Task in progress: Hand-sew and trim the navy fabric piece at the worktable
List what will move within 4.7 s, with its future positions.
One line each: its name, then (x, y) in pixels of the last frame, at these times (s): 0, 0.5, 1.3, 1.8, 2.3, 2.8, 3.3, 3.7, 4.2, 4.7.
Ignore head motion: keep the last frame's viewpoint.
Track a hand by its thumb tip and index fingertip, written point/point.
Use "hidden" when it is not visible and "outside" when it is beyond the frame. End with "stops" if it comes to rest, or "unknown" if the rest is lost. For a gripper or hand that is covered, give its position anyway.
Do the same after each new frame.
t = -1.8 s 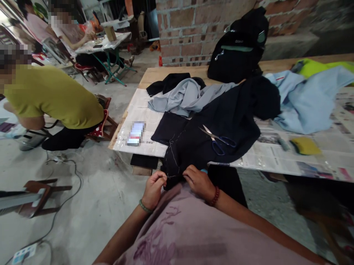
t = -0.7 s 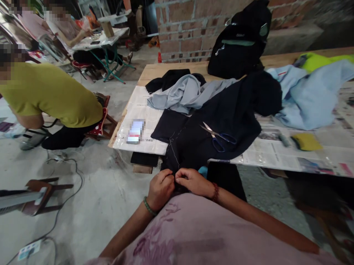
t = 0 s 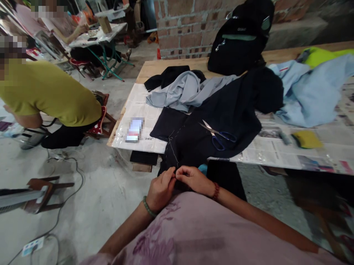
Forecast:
needle with white thread: (176, 171) (169, 171) (169, 174) (167, 176) (162, 173) (161, 177) (161, 184) (151, 179) (151, 186) (152, 178)
left hand: (174, 178)/(176, 168) (167, 174)/(170, 171) (167, 176)/(169, 178) (163, 179)/(164, 181) (161, 173)/(160, 175) (164, 180)/(162, 180) (160, 186)/(159, 186) (143, 184)/(143, 187) (152, 186)/(149, 190) (149, 176)/(152, 176)
right hand: (176, 176)/(177, 179) (185, 174)/(180, 166) (184, 171)/(180, 165) (192, 155)/(186, 149) stops

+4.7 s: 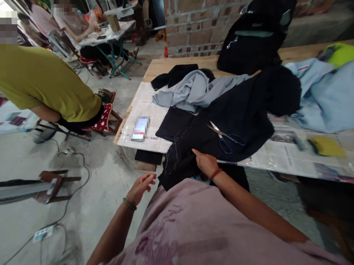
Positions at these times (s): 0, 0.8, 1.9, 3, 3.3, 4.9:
needle with white thread: (157, 177) (191, 177) (189, 178) (86, 186) (145, 181) hidden
left hand: (153, 176)/(156, 176) (190, 187)/(195, 187) (183, 180)/(185, 184) (75, 184)/(70, 188) (152, 181)/(150, 183) unknown
right hand: (197, 156)/(193, 150) (191, 180)/(195, 187) (194, 185)/(190, 190) (196, 180)/(190, 180) stops

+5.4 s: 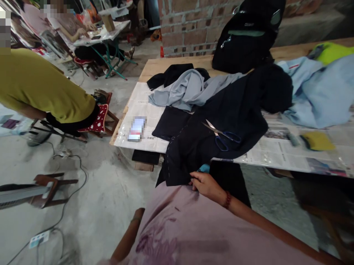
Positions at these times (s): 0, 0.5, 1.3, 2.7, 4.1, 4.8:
navy fabric garment: (223, 118) (220, 121) (210, 125) (230, 121) (222, 116) (218, 124)
blue-handled scissors: (220, 135) (220, 135) (220, 135) (257, 136) (288, 129) (288, 129)
needle with white thread: hidden (149, 177) (155, 158) hidden hidden hidden
right hand: (191, 179)/(186, 181) (187, 187)/(184, 189) (223, 147)/(219, 145) (259, 147)/(260, 137) (245, 125)/(237, 122) (246, 135)/(243, 140)

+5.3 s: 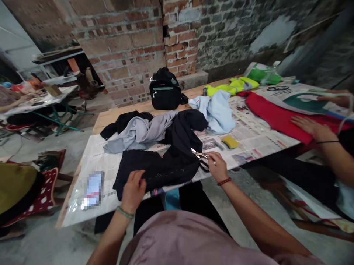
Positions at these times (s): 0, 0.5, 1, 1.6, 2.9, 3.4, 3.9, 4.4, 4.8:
blue-handled scissors: (203, 158) (202, 157) (211, 175) (220, 202) (201, 195) (200, 188) (211, 193) (201, 200) (198, 199)
needle with white thread: hidden (185, 174) (183, 181) (184, 179) (178, 185) (175, 181) (185, 168) (177, 180) (176, 180)
left hand: (143, 179)/(147, 171) (186, 174)/(184, 174) (183, 177)/(182, 177) (184, 175)/(181, 177) (177, 182)/(177, 182) (175, 179)/(176, 179) (185, 171)/(187, 171) (176, 174)/(174, 176) (176, 175)/(174, 176)
right hand: (207, 158)/(202, 154) (204, 162)/(202, 155) (216, 183)/(213, 173) (219, 205)/(214, 199) (201, 199)/(196, 195) (199, 190)/(196, 188) (210, 197)/(203, 192) (203, 204)/(196, 202) (199, 201)/(192, 201)

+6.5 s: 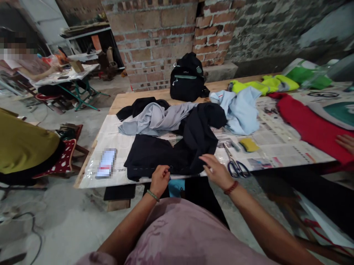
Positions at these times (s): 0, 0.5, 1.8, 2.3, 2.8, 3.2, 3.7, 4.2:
left hand: (168, 173)/(171, 170) (171, 167)/(172, 168) (171, 189)/(169, 193) (166, 193)/(165, 197) (201, 201)/(200, 205) (171, 216)/(176, 225) (108, 191)/(113, 192) unknown
right hand: (207, 165)/(201, 157) (198, 166)/(194, 162) (197, 166)/(194, 164) (196, 165)/(194, 165) (195, 163)/(195, 164) (191, 163)/(194, 164) (196, 164)/(194, 162) (197, 160)/(194, 159)

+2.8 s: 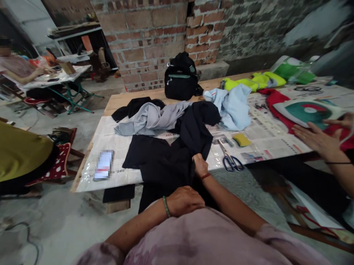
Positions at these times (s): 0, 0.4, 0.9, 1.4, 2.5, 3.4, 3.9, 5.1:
left hand: (198, 196)/(198, 199) (171, 212)/(175, 220) (107, 191)/(112, 192) unknown
right hand: (192, 160)/(192, 161) (188, 160)/(190, 161) (192, 161)/(191, 159) (194, 157)/(191, 156) (194, 157)/(191, 156) (167, 195)/(166, 196) (159, 198)/(157, 199) (163, 198)/(160, 200)

